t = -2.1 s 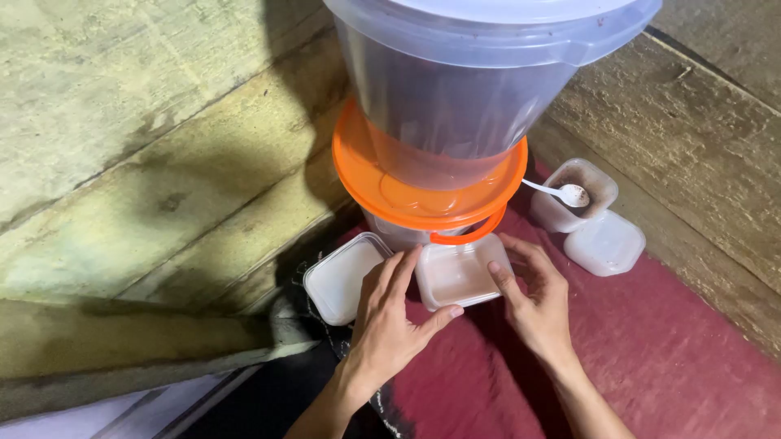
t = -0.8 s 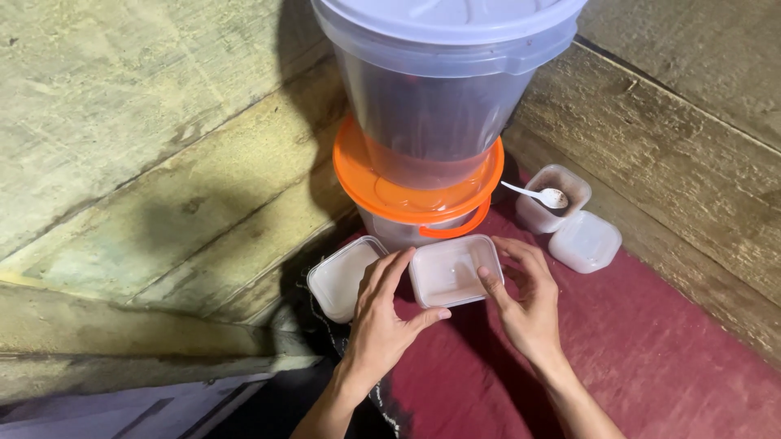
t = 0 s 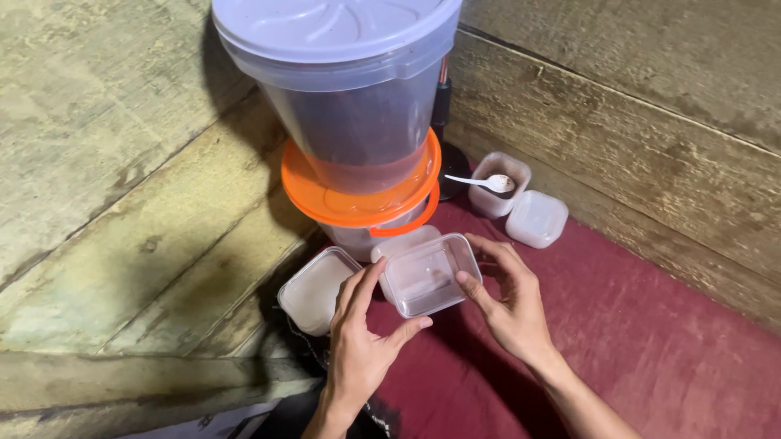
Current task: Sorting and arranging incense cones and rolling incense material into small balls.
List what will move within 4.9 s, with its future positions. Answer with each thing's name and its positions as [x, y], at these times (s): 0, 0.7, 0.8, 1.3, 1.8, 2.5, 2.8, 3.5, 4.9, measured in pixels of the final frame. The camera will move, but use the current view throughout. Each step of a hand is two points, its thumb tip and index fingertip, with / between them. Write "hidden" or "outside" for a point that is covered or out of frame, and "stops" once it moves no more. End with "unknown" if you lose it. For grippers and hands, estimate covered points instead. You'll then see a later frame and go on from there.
clear rectangular plastic container: [432, 276] [559, 340] [578, 354] [656, 408] [667, 409] [652, 407] [652, 408] [647, 406] [417, 338]
left hand: [428, 319]/[381, 259] [538, 381]/[511, 303] [553, 393]/[533, 313] outside/[620, 354] [629, 431]/[635, 361] [623, 431]/[624, 363] [623, 426]/[626, 362] [626, 435]/[615, 363] [433, 381]/[380, 337]
right hand: [459, 274]/[465, 237] [586, 355]/[598, 321] [605, 370]/[617, 336] [681, 437]/[704, 409] outside/[706, 422] outside/[686, 425] outside/[686, 426] [691, 436]/[685, 414] [445, 318]/[437, 311]

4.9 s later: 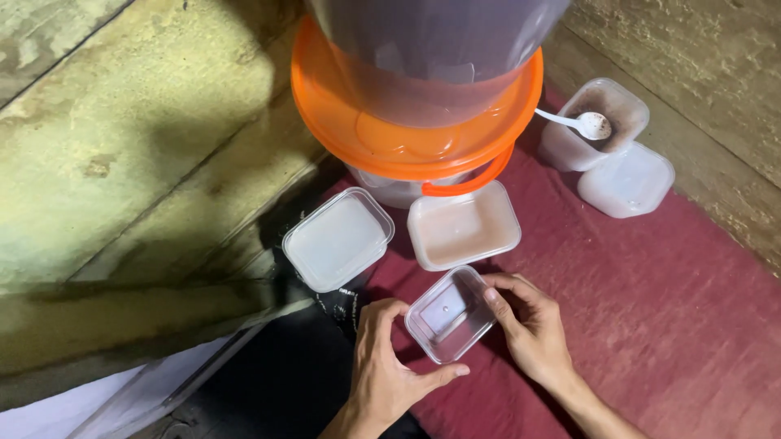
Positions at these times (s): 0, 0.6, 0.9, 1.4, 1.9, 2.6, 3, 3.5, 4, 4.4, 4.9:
clear rectangular plastic container: [451, 313] [438, 318] [440, 315] [485, 332] [479, 239] [463, 226] stops
clear plastic lid: [338, 239] [338, 239] [338, 239] [338, 239] [338, 239] [338, 239] [338, 239] [338, 239] [337, 238] [336, 240] [328, 272]
left hand: [467, 368]/[408, 308] [452, 372]/[395, 310] [453, 368]/[396, 306] [486, 395]/[432, 310] [470, 292]/[415, 224] [456, 266]/[417, 209] [412, 262]/[372, 220] [346, 280]/[299, 244] [309, 275]/[272, 242] [321, 273]/[272, 240] [304, 302]/[259, 280]
right hand: [488, 293]/[477, 281] [474, 306]/[463, 287] [474, 305]/[466, 290] [534, 325]/[522, 307] [531, 242]/[525, 218] [506, 240]/[506, 214] [504, 257]/[512, 222] [378, 319]/[378, 266] [341, 280]/[353, 224] [334, 276]/[351, 225] [345, 307]/[343, 262]

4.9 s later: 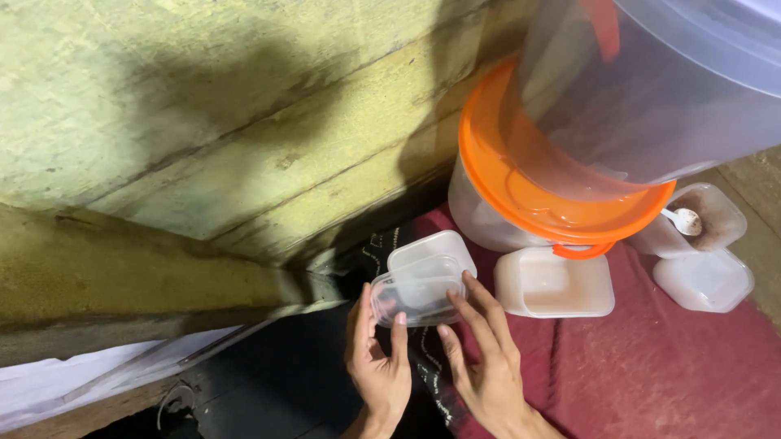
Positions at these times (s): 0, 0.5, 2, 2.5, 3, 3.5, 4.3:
clear plastic lid: [419, 294] [422, 320] [421, 331] [426, 350] [468, 409] [460, 355] [427, 302]
clear plastic lid: [419, 298] [423, 323] [421, 336] [421, 370] [425, 359] [443, 352] [427, 305]
left hand: [399, 316]/[366, 287] [402, 333]/[389, 315] [415, 346]/[390, 300] [370, 333]/[392, 310] [382, 345]/[394, 319] [398, 338]/[414, 314] [394, 300]/[387, 265]
right hand: [444, 332]/[451, 292] [465, 332]/[472, 302] [461, 338]/[462, 316] [467, 378]/[461, 363] [535, 410]/[500, 407] [477, 368]/[475, 356] [465, 294]/[458, 268]

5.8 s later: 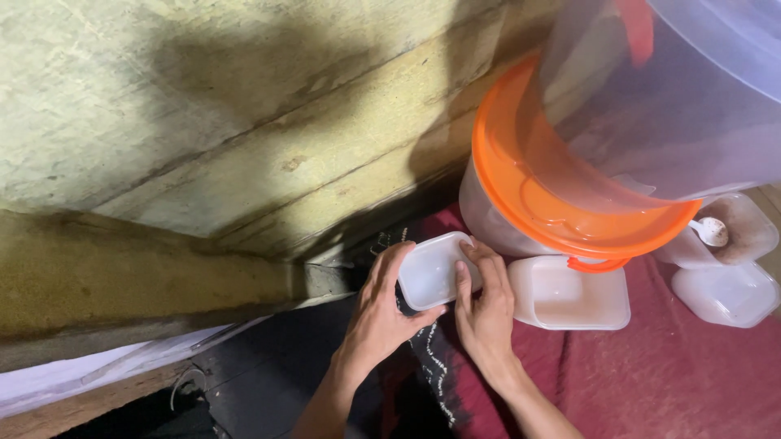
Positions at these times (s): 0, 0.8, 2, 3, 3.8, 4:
left hand: [440, 306]/[413, 246] [435, 303]/[404, 242] [450, 303]/[411, 241] outside/[603, 422] outside outside
right hand: [462, 266]/[464, 247] [433, 307]/[480, 249] [419, 378]/[431, 328] outside/[620, 426] outside outside

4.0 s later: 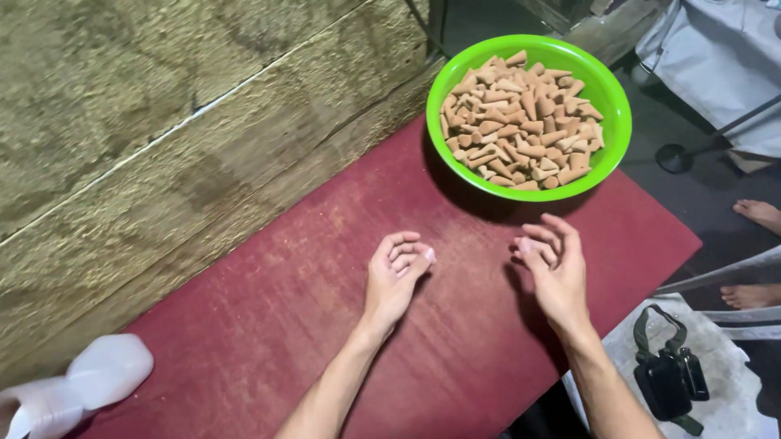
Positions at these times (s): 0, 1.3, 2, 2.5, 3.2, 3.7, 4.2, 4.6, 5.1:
green plastic bowl of incense cones: [528, 117] [532, 136] [529, 136] [528, 136] [522, 136] [522, 134] [530, 135] [520, 135] [516, 134]
bunch of brown incense cones: hidden hidden [439, 231] [429, 218] [416, 232] [424, 197] [399, 214] [405, 215] [413, 203]
left hand: [431, 256]/[418, 237] [456, 215]/[425, 185] [493, 261]/[433, 204] [426, 225]/[415, 188] [535, 208]/[547, 181] [469, 209]/[471, 187] [480, 208]/[466, 159] [555, 215]/[564, 158] [502, 190]/[491, 166]
right hand: [524, 245]/[545, 218] [529, 224]/[554, 204] [522, 227]/[532, 222] [522, 229]/[531, 221] [520, 227]/[557, 193] [517, 228]/[522, 216] [527, 227]/[549, 202] [517, 230]/[533, 207] [515, 227]/[533, 204]

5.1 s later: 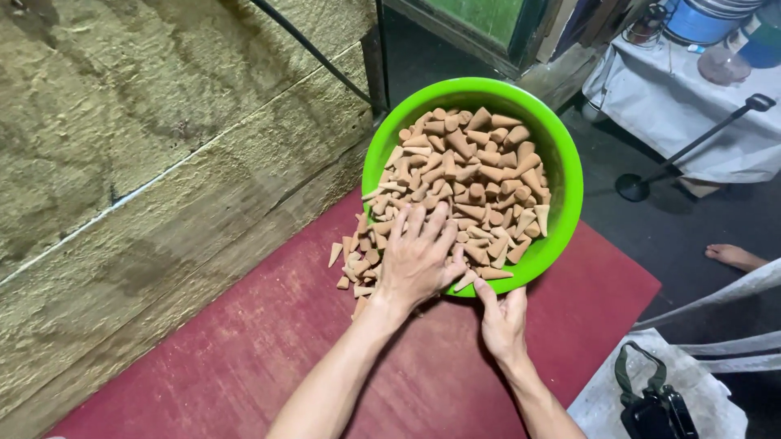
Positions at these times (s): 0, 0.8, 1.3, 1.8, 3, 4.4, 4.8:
bunch of brown incense cones: [378, 259] [375, 268] [380, 267] [381, 274] [374, 270] stops
left hand: [462, 245]/[450, 222] [439, 230]/[415, 183] [454, 215]/[447, 176] [405, 242]/[401, 221] [432, 249]/[425, 230] [424, 238]/[423, 207] [404, 249]/[410, 237]

